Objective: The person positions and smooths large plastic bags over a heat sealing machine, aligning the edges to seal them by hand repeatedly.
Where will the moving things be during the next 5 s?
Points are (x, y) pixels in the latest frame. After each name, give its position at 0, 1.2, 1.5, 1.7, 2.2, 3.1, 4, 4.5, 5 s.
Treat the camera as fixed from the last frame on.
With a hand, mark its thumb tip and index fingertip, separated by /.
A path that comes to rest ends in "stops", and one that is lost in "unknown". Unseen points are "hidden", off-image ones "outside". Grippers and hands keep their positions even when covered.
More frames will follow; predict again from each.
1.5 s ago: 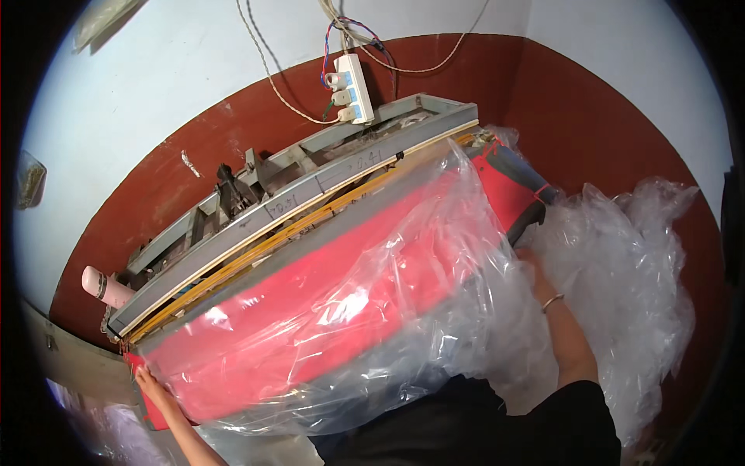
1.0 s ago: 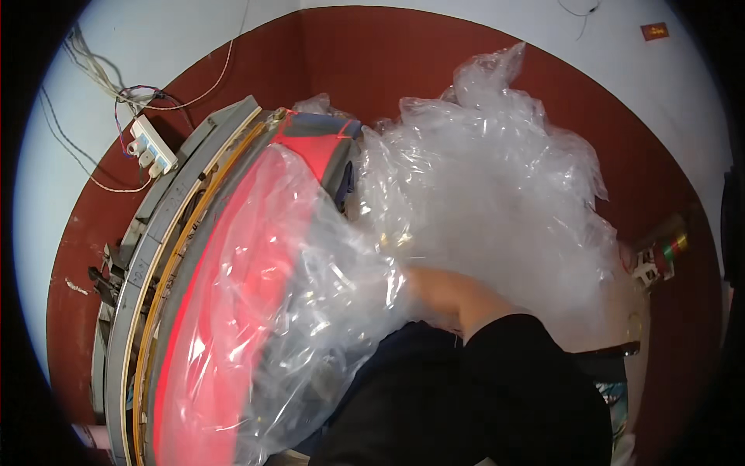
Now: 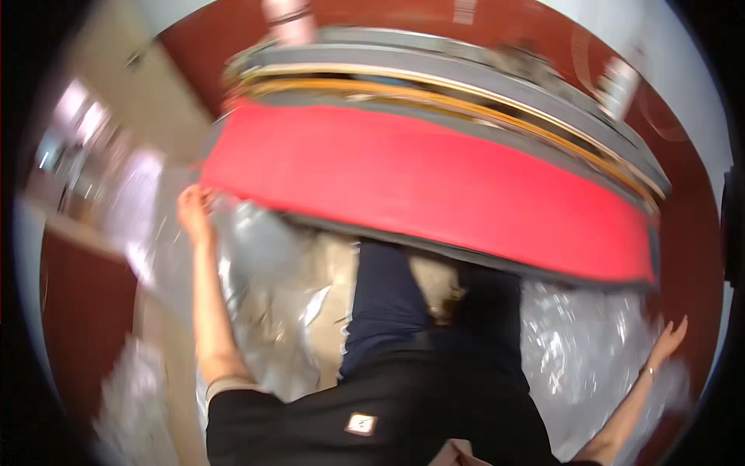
large clear plastic bag: (221, 262) (225, 284) (226, 298) (224, 299) (232, 303) (202, 303) (218, 302) (261, 280) (423, 237)
left hand: (196, 191)/(198, 188) (179, 335)/(183, 330) (215, 316)/(221, 318) (239, 302)/(243, 304) (199, 342)/(202, 339) (66, 202)/(71, 203) (167, 65)/(173, 76) (166, 35)/(174, 39) (365, 137)/(360, 127)
right hand: (675, 324)/(686, 318) (479, 169)/(475, 152) (473, 170)/(467, 157) (418, 215)/(414, 206) (314, 265)/(322, 263) (355, 241)/(360, 227) (342, 345)/(336, 333) (399, 334)/(393, 324) (673, 240)/(670, 251)

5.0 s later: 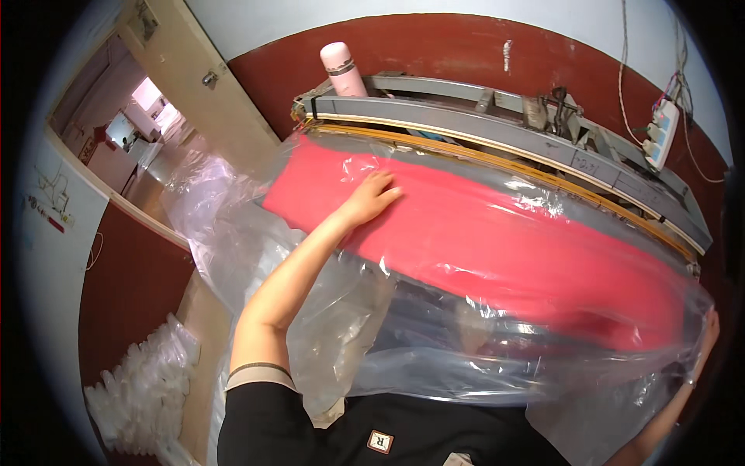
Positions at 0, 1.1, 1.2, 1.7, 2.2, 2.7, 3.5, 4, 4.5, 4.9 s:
large clear plastic bag: (448, 285) (517, 295) (515, 293) (488, 298) (328, 291) (298, 304) (332, 291) (401, 269) (409, 291) (516, 308)
left hand: (403, 188)/(401, 178) (316, 176)/(316, 164) (313, 178)/(309, 164) (284, 173)/(280, 163) (237, 337)/(227, 333) (230, 424)/(231, 426) (212, 174)/(223, 171) (255, 107)/(262, 107) (196, 80)/(201, 79) (577, 260)/(584, 242)
right hand: (710, 307)/(706, 320) (664, 302)/(670, 294) (663, 320)/(668, 315) (661, 300)/(675, 291) (693, 220)/(683, 203) (657, 184)/(646, 169) (353, 330)/(353, 310) (582, 308)/(586, 277) (482, 339)/(478, 335) (615, 295)/(618, 290)

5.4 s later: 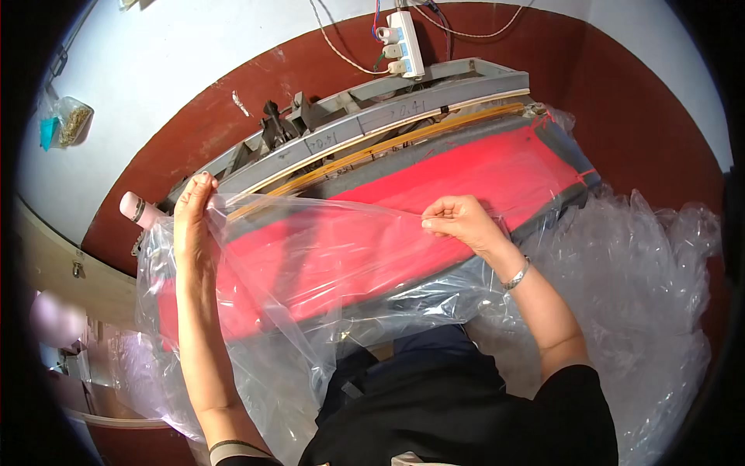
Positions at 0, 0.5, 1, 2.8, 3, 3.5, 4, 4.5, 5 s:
large clear plastic bag: (320, 280) (376, 275) (401, 275) (408, 313) (397, 311) (403, 323) (399, 331) (405, 327) (390, 328)
left hand: (207, 175)/(212, 181) (278, 285)/(274, 278) (290, 303)/(283, 287) unknown
right hand: (427, 222)/(428, 221) (509, 153)/(509, 158) (542, 157)/(551, 161) (540, 136)/(548, 138) (545, 138)/(552, 141) (553, 140)/(559, 143) stops

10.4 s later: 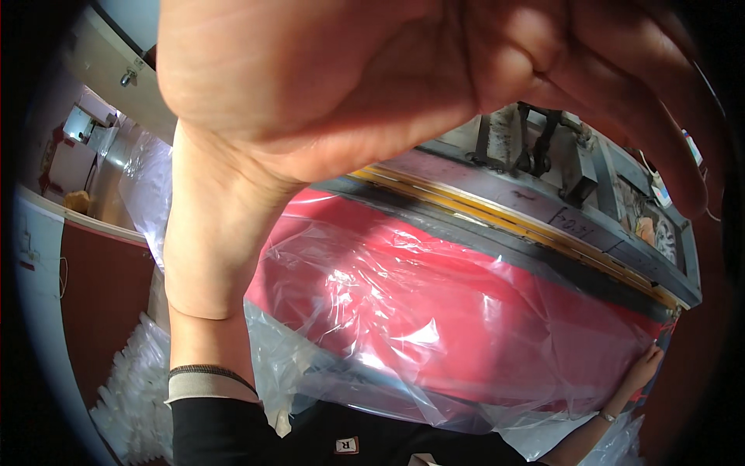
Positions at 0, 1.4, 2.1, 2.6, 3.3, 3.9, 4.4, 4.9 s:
large clear plastic bag: (407, 326) (370, 335) (386, 344) (463, 369) (477, 318) (471, 329) (500, 376) (465, 348)
right hand: (655, 345)/(653, 349) (657, 351)/(656, 353) (670, 385)/(668, 381) (683, 345)/(680, 343) (668, 293)/(664, 296) (670, 295)/(668, 295) (674, 352)/(682, 355) (664, 321)/(666, 318)

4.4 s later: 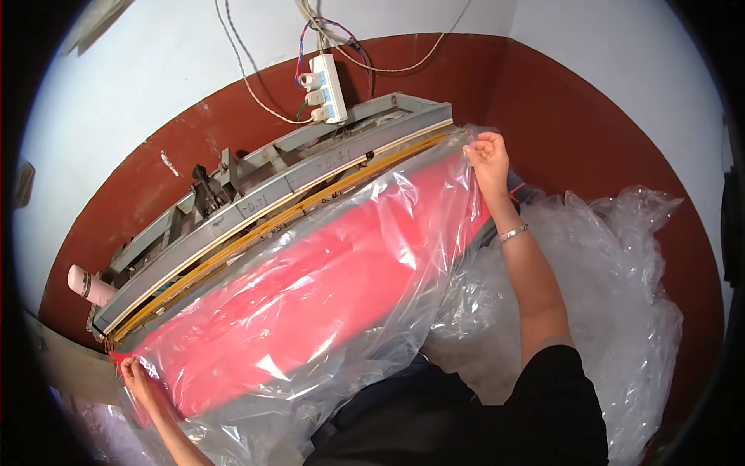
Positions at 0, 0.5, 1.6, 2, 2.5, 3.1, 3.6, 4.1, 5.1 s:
large clear plastic bag: (326, 309) (305, 320) (294, 308) (298, 313) (248, 385) (270, 381) (303, 347) (307, 342) (289, 323)
left hand: (133, 359)/(132, 361) (136, 367)/(135, 367) (131, 360)/(130, 359) (137, 356)/(135, 353) (134, 376)/(132, 377) (249, 415)/(218, 394) (246, 342)/(229, 329) (209, 313)/(203, 314) (158, 307)/(159, 306)
right hand: (467, 148)/(479, 138) (441, 153)/(442, 149) (409, 157)/(416, 153) (447, 159)/(454, 156) (234, 283)/(225, 263) (357, 252)/(364, 249) (419, 213)/(425, 214) (428, 195)/(430, 196) (360, 179)/(368, 184)

